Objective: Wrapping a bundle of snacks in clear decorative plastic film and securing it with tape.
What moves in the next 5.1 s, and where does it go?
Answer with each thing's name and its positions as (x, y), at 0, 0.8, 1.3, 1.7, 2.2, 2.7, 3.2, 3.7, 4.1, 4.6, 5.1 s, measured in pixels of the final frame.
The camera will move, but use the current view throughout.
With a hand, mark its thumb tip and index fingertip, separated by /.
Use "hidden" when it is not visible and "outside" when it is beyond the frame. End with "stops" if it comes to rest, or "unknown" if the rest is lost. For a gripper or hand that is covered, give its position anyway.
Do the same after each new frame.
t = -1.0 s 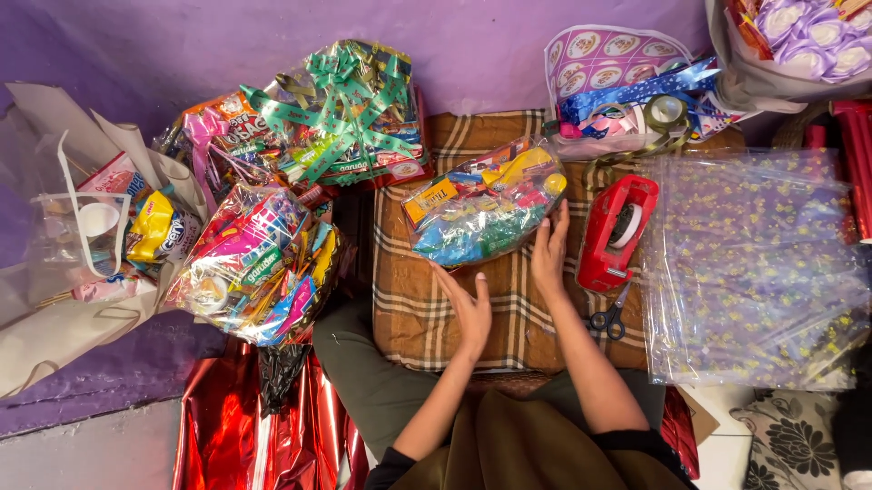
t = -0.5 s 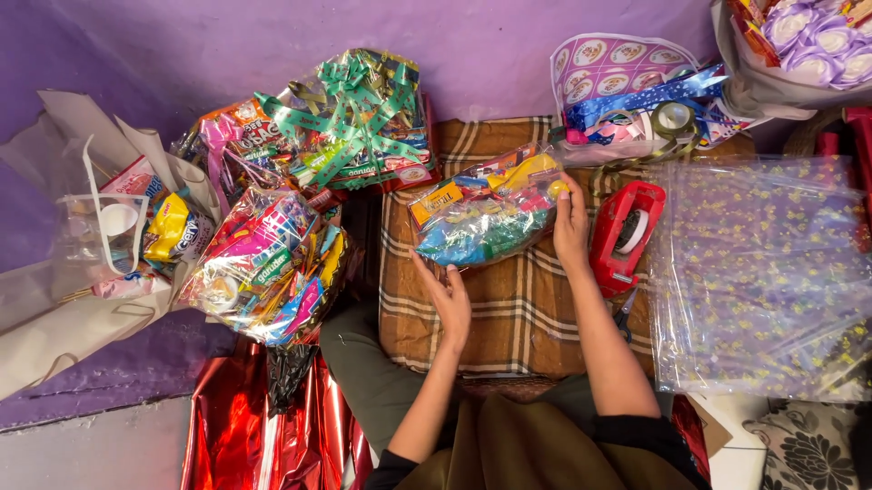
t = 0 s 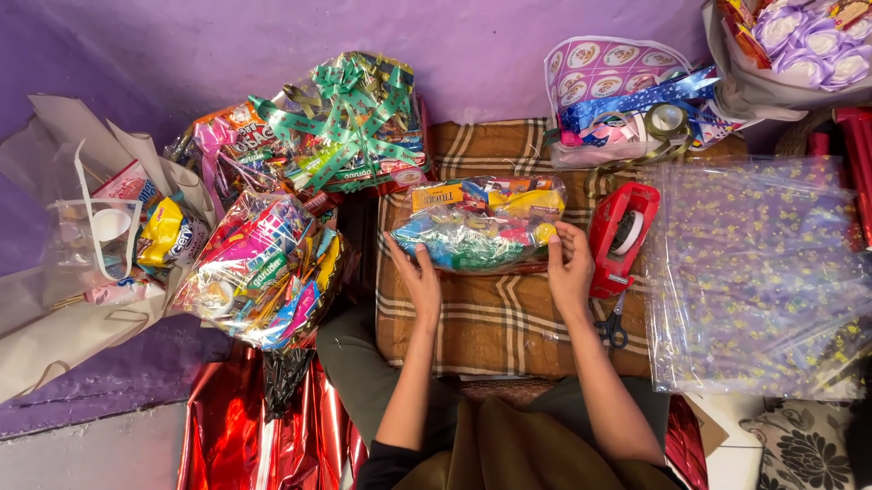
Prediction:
snack bundle in clear film with blue and yellow packets: (480, 225) (483, 225) (483, 227) (486, 223) (485, 223) (488, 223) (499, 214) (508, 208) stops
small piece of clear tape: hidden hidden hidden hidden hidden hidden hidden hidden (630, 286) (629, 286) (569, 297)
left hand: (421, 246)/(385, 233) (507, 292)/(466, 267) (473, 281)/(447, 260) (448, 271)/(436, 251) (504, 297)/(482, 269) (511, 308)/(497, 272) (532, 311)/(526, 271) (599, 312)/(609, 276) (601, 308)/(620, 272) (600, 310)/(619, 273) (572, 300)/(573, 292)
right hand: (553, 238)/(558, 224) (571, 192)/(577, 174) (574, 217)/(568, 214) (573, 227)/(580, 222) (582, 229)/(567, 223) (618, 266)/(622, 255) (607, 291)/(613, 274) (623, 275)/(623, 276) (630, 288)/(631, 287) (626, 289)/(629, 290) (575, 308)/(571, 302)

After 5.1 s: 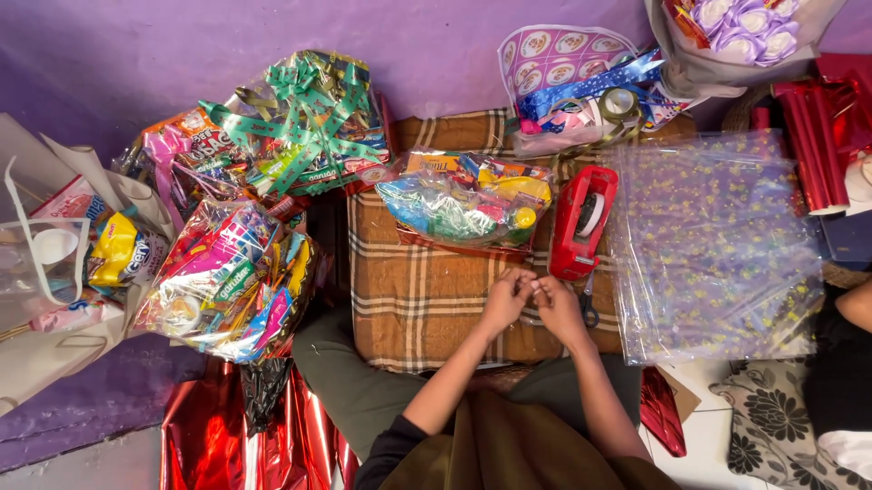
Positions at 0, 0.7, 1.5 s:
small piece of clear tape: (531, 283) (488, 277) (482, 243)
left hand: (535, 285)/(535, 277) (482, 274)/(484, 275) (476, 280)/(479, 251)
right hand: (538, 292)/(534, 287) (493, 281)/(496, 273) (480, 244)/(490, 247)

